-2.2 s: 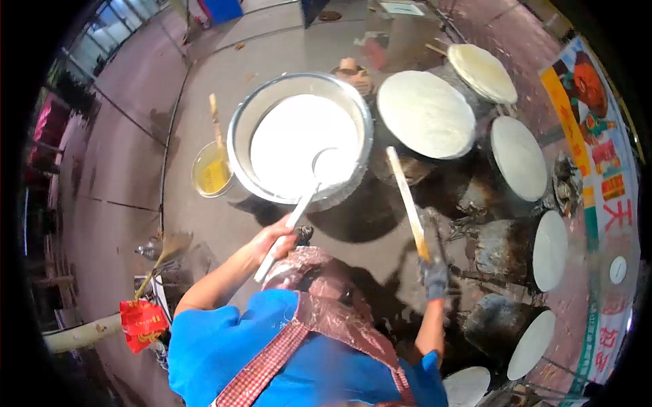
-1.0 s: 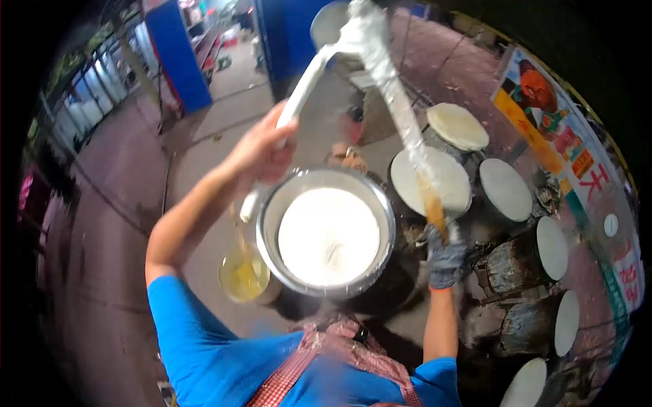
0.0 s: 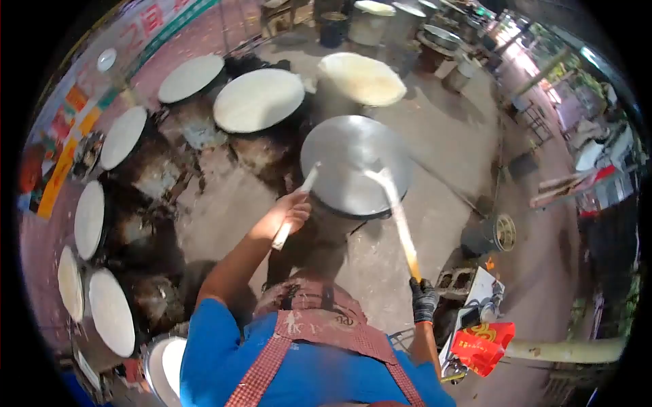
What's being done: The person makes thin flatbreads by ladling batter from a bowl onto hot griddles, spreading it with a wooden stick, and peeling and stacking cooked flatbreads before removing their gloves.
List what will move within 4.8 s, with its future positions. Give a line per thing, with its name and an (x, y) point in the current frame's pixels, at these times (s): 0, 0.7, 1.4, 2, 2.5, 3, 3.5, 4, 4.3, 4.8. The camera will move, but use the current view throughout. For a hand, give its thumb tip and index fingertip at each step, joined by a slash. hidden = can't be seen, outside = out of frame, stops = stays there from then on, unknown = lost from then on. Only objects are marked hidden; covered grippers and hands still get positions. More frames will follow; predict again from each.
metal ladle with white handle: (308, 185) (352, 119) (274, 167) (274, 175) (250, 205) (244, 217) (237, 230) (225, 242) (208, 246) (189, 253)
long flat wooden spreading stick: (400, 224) (383, 168) (385, 165) (358, 163) (388, 139) (353, 141) (346, 151) (340, 187) (391, 239) (348, 226)
left hand: (302, 193)/(309, 195) (340, 135)/(348, 116) (254, 196)/(259, 176) (261, 205)/(262, 181) (252, 235)/(246, 219) (250, 247)/(240, 230) (247, 257)/(234, 241) (234, 269)/(223, 253) (211, 265)/(206, 247) (192, 273)/(189, 255)
right hand: (411, 282)/(418, 279) (380, 212)/(388, 209) (372, 195)/(375, 194) (381, 200)/(377, 196) (399, 178)/(395, 178) (390, 170)/(387, 166) (392, 169)/(390, 170) (405, 202)/(408, 204) (385, 276)/(388, 276) (330, 267)/(338, 265)

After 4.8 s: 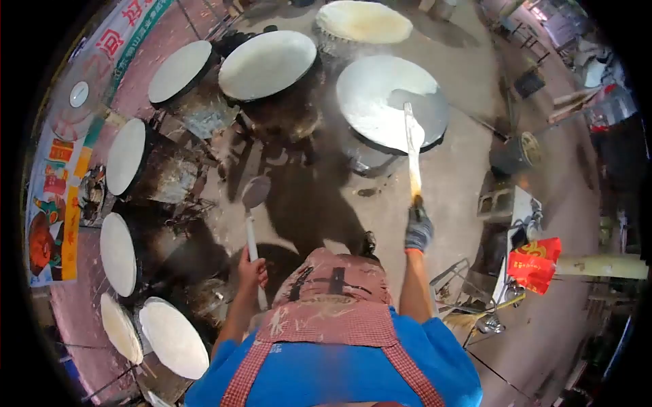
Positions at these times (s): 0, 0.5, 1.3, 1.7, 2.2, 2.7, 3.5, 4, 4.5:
metal ladle with white handle: (252, 239) (260, 228) (308, 206) (307, 213) (290, 210) (306, 159) (280, 161) (209, 245) (244, 345)
long flat wooden spreading stick: (414, 161) (387, 138) (420, 160) (445, 99) (408, 130) (442, 122) (326, 106) (192, 175) (164, 278)
left hand: (262, 260)/(251, 242) (263, 249)/(262, 237) (308, 217)/(309, 228) (314, 231)/(310, 241) (288, 222)/(288, 231) (306, 172)/(304, 181) (279, 163)/(286, 161) (215, 245)/(220, 243) (252, 343)/(247, 341)
right hand: (407, 207)/(412, 203) (405, 179)/(408, 183) (434, 181)/(436, 184) (444, 129)/(443, 137) (422, 166)/(420, 159) (450, 149)/(450, 143) (362, 172)/(369, 154) (240, 161)/(239, 159) (175, 247)/(171, 238)

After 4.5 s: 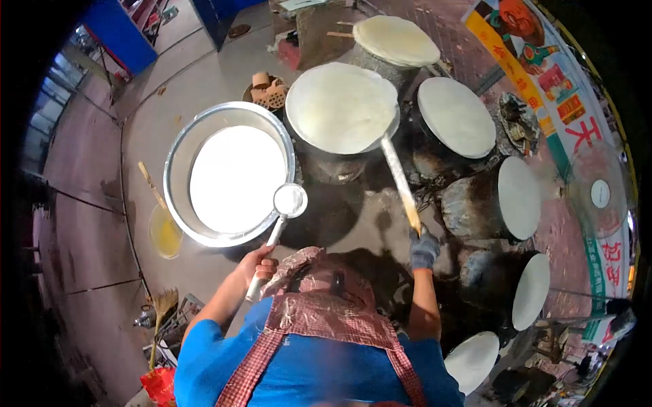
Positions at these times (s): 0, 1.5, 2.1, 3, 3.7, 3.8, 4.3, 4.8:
metal ladle with white handle: (274, 236) (337, 181) (305, 183) (156, 199) (142, 189) (144, 164) (319, 133) (330, 90)
long flat wooden spreading stick: (399, 181) (456, 25) (355, 36) (234, 159) (227, 158) (240, 137) (410, 166) (397, 109)
thin round flatbread: (341, 108) (397, 39) stops
left hand: (271, 246)/(276, 246) (337, 192)/(344, 194) (309, 194)/(314, 187) (159, 192)/(161, 195) (142, 194)/(142, 193) (151, 186)/(151, 197) (314, 135)/(323, 140) (330, 106)/(330, 84)
right hand: (411, 230)/(422, 226) (442, 44)/(439, 46) (394, 62)/(394, 58) (282, 171)/(289, 159) (283, 176)/(287, 171) (294, 171)/(294, 165) (438, 215)/(443, 215) (414, 152)/(415, 151)

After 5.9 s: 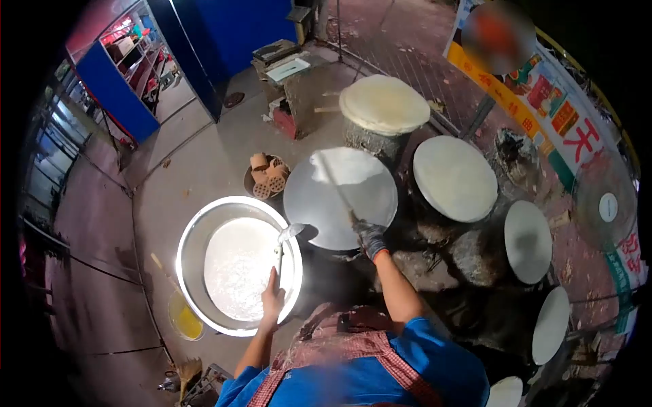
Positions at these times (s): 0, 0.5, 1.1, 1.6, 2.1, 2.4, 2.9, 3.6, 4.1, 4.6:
metal ladle with white handle: (279, 259) (281, 263) (281, 299) (283, 317) (283, 323) (284, 328) (274, 341) (266, 374) (281, 362) (300, 340)
long flat wooden spreading stick: (337, 189) (380, 175) (342, 202) (362, 194) (334, 169) (355, 217) (393, 232) (349, 253) (361, 251) (391, 200)
left hand: (280, 291)/(272, 268) (290, 295)/(276, 273) (302, 322)/(283, 311) (307, 337)/(287, 328) (310, 341)/(289, 333) (311, 347)/(291, 340) (296, 363)/(277, 352) (281, 391)/(266, 375) (296, 382)/(284, 366) (310, 358)/(306, 350)
right hand: (362, 228)/(361, 225) (390, 204)/(387, 205) (389, 198)/(383, 201) (379, 170)/(376, 174) (376, 172)/(372, 176) (389, 179)/(384, 182) (422, 221)/(418, 220) (365, 286)/(369, 282) (383, 274)/(386, 269) (400, 241)/(404, 238)

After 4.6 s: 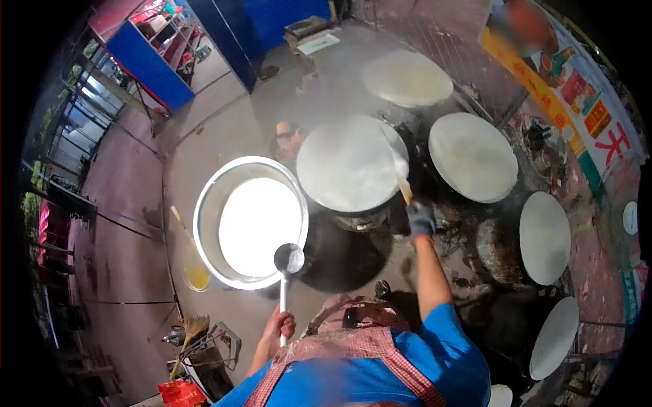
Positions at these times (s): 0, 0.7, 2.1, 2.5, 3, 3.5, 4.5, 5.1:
metal ladle with white handle: (283, 293) (291, 288) (308, 217) (322, 247) (409, 264) (396, 247) (406, 251) (401, 243)
long flat wooden spreading stick: (397, 168) (368, 186) (359, 203) (383, 240) (516, 242) (448, 204) (491, 71) (516, 182)
thin round flatbread: (473, 157) (473, 157) (473, 157) (473, 157) (473, 157) (473, 157) (490, 121) (472, 160)
left hand: (290, 313)/(288, 304) (291, 309)/(290, 311) (309, 228)/(314, 227) (319, 249)/(323, 254) (401, 268)/(417, 268) (389, 255)/(404, 253) (405, 261)/(412, 255) (393, 253)/(398, 258)
right hand: (403, 210)/(408, 209) (394, 203)/(394, 197) (384, 254)/(388, 247) (399, 284)/(408, 270) (509, 285)/(513, 291) (474, 247)/(483, 238) (510, 91)/(512, 87) (513, 210)/(515, 208)

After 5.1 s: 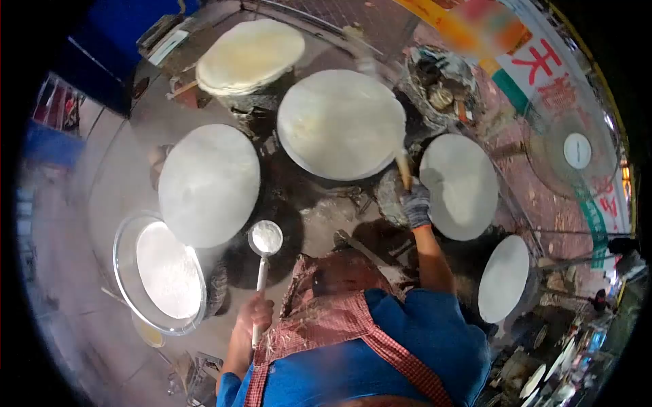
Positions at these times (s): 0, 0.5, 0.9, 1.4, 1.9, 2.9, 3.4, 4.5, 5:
metal ladle with white handle: (262, 279) (266, 271) (244, 270) (261, 268) (241, 273) (390, 339) (367, 330) (401, 372) (382, 396)
long flat wooden spreading stick: (397, 148) (286, 147) (257, 73) (358, 162) (257, 78) outside (413, 361) outside outside
thin round flatbread: (456, 366) (456, 366) (456, 366) (456, 366) (456, 366) (456, 366) (456, 366) outside outside
left hand: (259, 291)/(262, 298) (261, 284)/(270, 277) (237, 286)/(245, 292) (253, 285)/(265, 274) (232, 289)/(231, 294) (382, 337)/(385, 343) (360, 325)/(356, 333) (393, 372)/(391, 377) (373, 399)/(368, 406)
right hand: (398, 185)/(402, 179) (321, 200)/(325, 195) (277, 153)/(278, 149) (361, 190)/(366, 186) (275, 158)/(277, 160) outside (412, 397)/(417, 394) outside outside

